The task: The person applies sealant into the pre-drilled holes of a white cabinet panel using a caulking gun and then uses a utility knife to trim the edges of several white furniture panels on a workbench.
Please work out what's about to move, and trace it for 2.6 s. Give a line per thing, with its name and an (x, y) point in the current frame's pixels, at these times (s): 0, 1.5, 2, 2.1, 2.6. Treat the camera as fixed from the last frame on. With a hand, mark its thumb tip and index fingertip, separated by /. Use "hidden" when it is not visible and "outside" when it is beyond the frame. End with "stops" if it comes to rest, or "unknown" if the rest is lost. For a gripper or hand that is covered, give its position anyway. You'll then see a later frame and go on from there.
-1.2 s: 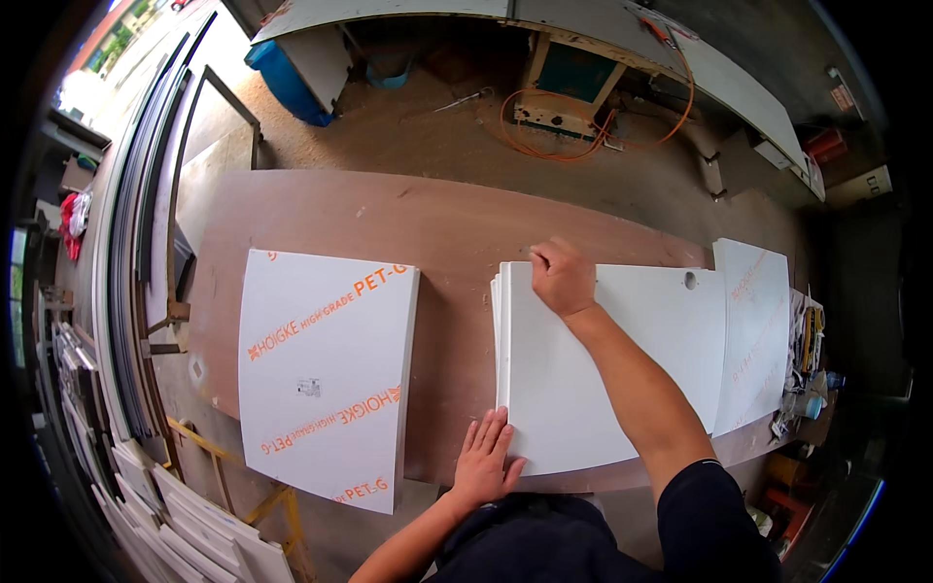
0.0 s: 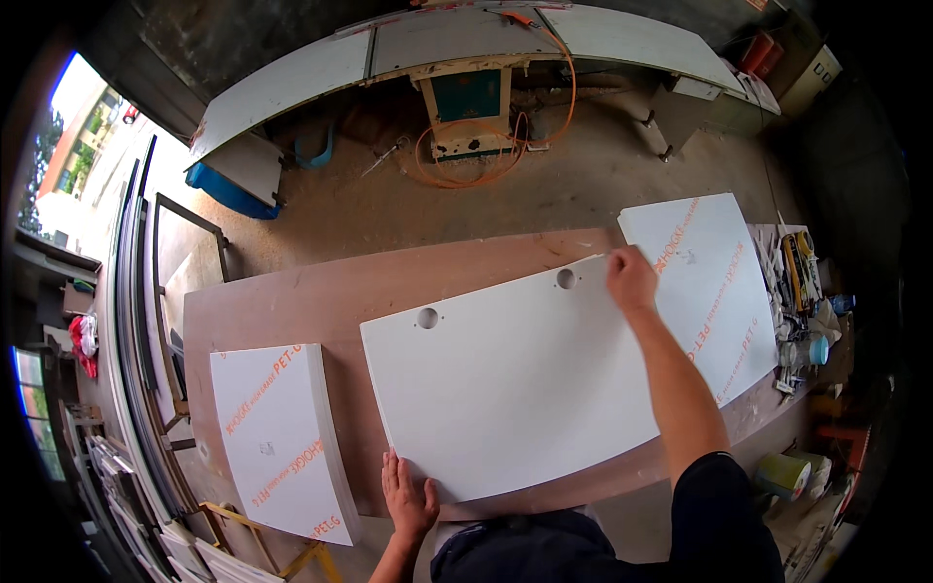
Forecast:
white cabinet panel with two hinge holes: (518, 382) (538, 378) (475, 407) (428, 429) (295, 450)
small utility knife: (612, 258) (665, 315) (635, 318) (581, 322) (309, 318)
left hand: (428, 484)/(402, 458) (484, 471)/(451, 477) (407, 499)/(429, 496) (385, 513)/(409, 509) (332, 532)/(361, 532)
right hand: (615, 260)/(615, 265) (655, 318)/(669, 328) (614, 320)/(633, 332) (561, 326)/(583, 335) (307, 334)/(323, 326)

